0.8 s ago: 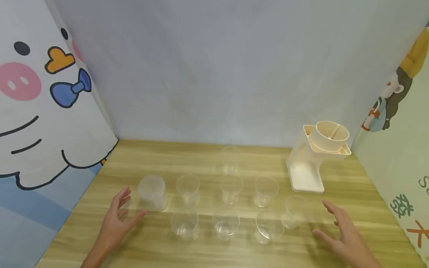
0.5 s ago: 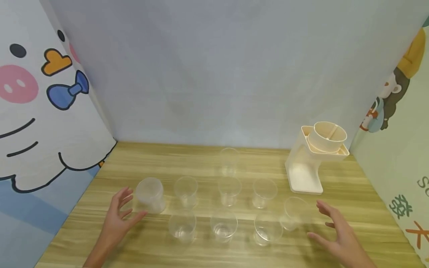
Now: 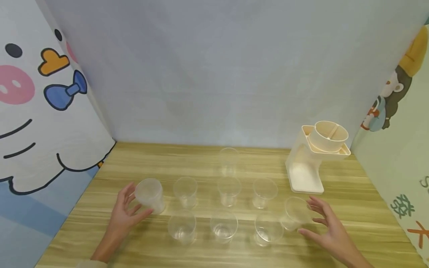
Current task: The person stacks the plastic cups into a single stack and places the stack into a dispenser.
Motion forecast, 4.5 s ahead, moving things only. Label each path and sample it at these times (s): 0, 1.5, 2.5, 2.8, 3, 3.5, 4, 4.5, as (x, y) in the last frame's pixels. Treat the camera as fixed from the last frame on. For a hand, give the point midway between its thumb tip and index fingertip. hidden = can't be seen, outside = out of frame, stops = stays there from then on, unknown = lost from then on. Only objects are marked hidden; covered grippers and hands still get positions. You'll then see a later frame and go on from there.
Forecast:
clear plastic cup: (294, 213) (301, 211) (294, 200) (287, 197) (282, 195) (267, 188) (254, 184) (239, 180)
right hand: (296, 208) (296, 204) (290, 194) (283, 190) (277, 188) (263, 182) (250, 178) (237, 174)

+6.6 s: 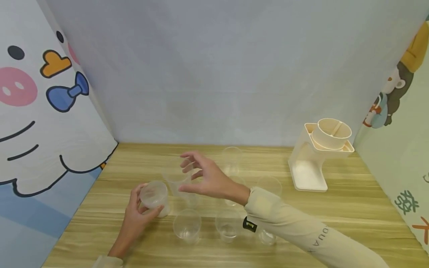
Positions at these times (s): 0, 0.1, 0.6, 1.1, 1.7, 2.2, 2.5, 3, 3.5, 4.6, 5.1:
clear plastic cup: (179, 177) (176, 177) (163, 176) (153, 179) (154, 188) (154, 193) stops
right hand: (179, 170) (176, 170) (163, 168) (154, 170) (155, 180) (157, 184) (158, 185) (161, 184) (165, 189) (197, 195) (221, 201)

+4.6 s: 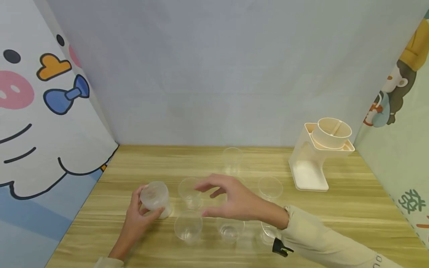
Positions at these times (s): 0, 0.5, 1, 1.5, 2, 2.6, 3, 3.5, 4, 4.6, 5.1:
clear plastic cup: (271, 232) (271, 232) (271, 232) (271, 232) (271, 232) (271, 232) (271, 232) (277, 223) (281, 225) (279, 225) (275, 218)
right hand: (197, 197) (220, 203) (234, 211) (246, 213) (259, 213) (270, 215) (271, 217) (266, 220) (268, 217) (266, 216) (264, 212)

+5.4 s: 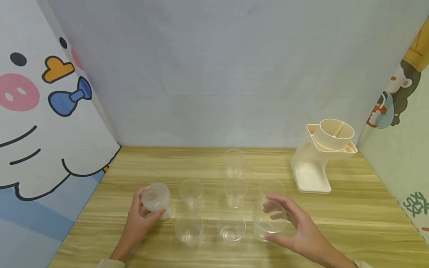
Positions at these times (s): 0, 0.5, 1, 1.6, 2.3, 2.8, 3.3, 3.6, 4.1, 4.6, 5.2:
clear plastic cup: (269, 220) (262, 214) (254, 207) (242, 199) (227, 195) (211, 191) (196, 188) (189, 186) (174, 182) (162, 180) (152, 181)
right hand: (262, 211) (254, 206) (248, 198) (236, 193) (222, 188) (206, 184) (192, 180) (185, 177) (172, 174) (161, 173) (151, 175)

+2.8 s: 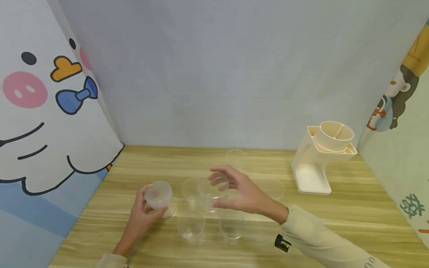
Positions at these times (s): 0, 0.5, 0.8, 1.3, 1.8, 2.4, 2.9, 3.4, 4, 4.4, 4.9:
clear plastic cup: (213, 190) (198, 186) (191, 184) (177, 180) (165, 178) (155, 179) (155, 189) (156, 193) stops
right hand: (209, 183) (195, 178) (188, 175) (175, 172) (164, 171) (154, 173) (151, 180) (155, 185) (158, 188) (162, 187) (174, 188)

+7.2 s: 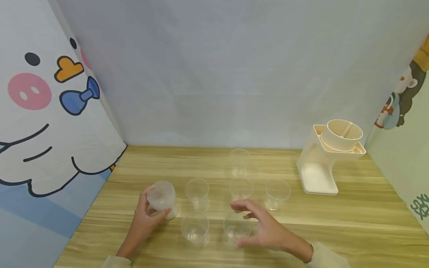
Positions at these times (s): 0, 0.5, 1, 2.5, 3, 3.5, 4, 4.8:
clear plastic cup: (237, 229) (237, 228) (237, 227) (229, 222) (219, 212) (208, 205) (200, 197) (181, 187)
right hand: (229, 218) (230, 220) (230, 220) (224, 209) (215, 201) (206, 194) (197, 187) (180, 178)

